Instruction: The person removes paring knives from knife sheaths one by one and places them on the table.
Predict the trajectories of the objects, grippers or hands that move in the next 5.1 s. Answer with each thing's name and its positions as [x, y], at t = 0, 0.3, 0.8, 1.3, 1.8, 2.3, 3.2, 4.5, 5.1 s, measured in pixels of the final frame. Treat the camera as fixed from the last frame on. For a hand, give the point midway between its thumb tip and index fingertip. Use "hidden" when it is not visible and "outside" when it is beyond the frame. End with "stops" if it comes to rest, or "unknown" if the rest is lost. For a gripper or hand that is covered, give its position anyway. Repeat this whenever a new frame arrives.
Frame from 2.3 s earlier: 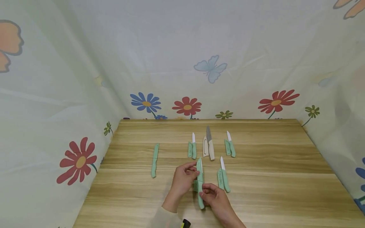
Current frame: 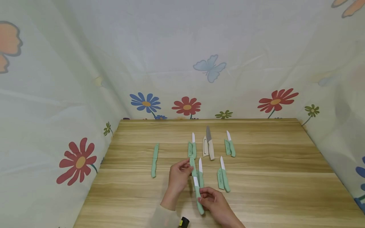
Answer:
green paring knife with white blade: [197, 192] [196, 195] [197, 194] [199, 191] [203, 188] [201, 186] [194, 182] [184, 184] [183, 183]
green knife sheath: [193, 167] [189, 163] [185, 161] [192, 169] [197, 177] [197, 185] [190, 189] [178, 188] [180, 189]
left hand: [195, 161] [191, 159] [187, 158] [194, 165] [199, 171] [200, 180] [193, 183] [181, 183] [182, 183]
right hand: [200, 192] [199, 196] [200, 196] [202, 192] [205, 189] [204, 187] [197, 183] [188, 182] [187, 183]

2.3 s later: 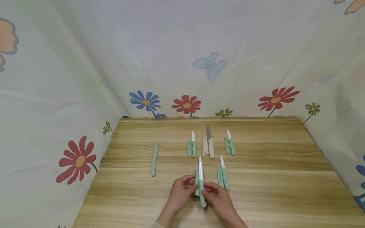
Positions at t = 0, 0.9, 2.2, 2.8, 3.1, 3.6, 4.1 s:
green paring knife with white blade: [201, 184] [193, 181] [183, 183] [181, 182] stops
green knife sheath: [197, 184] [190, 188] [178, 187] [180, 187] [180, 188] [179, 189] [180, 194]
left hand: [200, 178] [193, 182] [181, 181] [182, 182] [182, 183] [182, 183] [177, 177]
right hand: [204, 185] [197, 182] [188, 180] stops

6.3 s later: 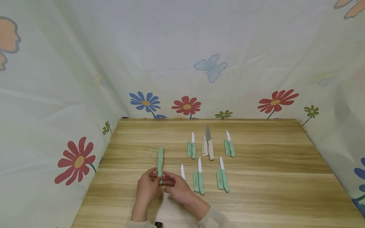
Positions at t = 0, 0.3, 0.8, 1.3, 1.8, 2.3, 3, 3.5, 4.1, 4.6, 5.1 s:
green paring knife with white blade: [160, 170] [166, 170] [177, 173] [184, 174] [192, 177] [199, 180] [203, 184] [204, 188] [202, 190] stops
green knife sheath: [161, 156] [167, 154] [177, 157] [183, 158] [192, 161] [199, 163] [204, 166] [203, 169] [201, 171] stops
left hand: [162, 171] [169, 173] [180, 175] [187, 177] [194, 180] [200, 184] [202, 177] [202, 167] stops
right hand: [167, 178] [173, 176] [181, 173] [187, 175] [195, 178] [201, 182] [206, 185] [206, 188] [205, 191] stops

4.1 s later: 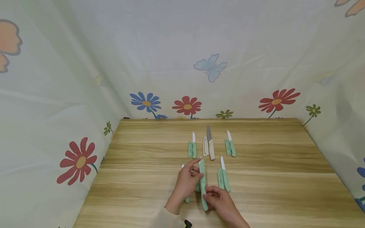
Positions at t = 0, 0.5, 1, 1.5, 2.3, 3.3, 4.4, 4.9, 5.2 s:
green paring knife with white blade: [203, 190] [203, 191] [203, 191] [202, 193] [201, 198] [202, 197] [210, 191] [217, 185] [224, 182]
green knife sheath: [202, 171] [203, 173] [202, 173] [201, 173] [199, 171] [195, 168] [203, 181] [212, 184] [220, 183]
left hand: [204, 164] [206, 166] [205, 167] [204, 166] [202, 164] [199, 163] [207, 173] [215, 176] [221, 178]
right hand: [205, 191] [205, 191] [204, 191] [203, 194] [202, 201] [204, 200] [212, 193] [219, 187] [226, 183]

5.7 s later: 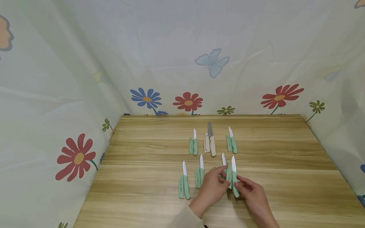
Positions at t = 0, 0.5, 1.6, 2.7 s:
green paring knife with white blade: [234, 176] [239, 175] [244, 171] [244, 169]
left hand: [230, 172] [238, 169] [243, 175] [242, 177]
right hand: [237, 177] [241, 176] [247, 172] [247, 170]

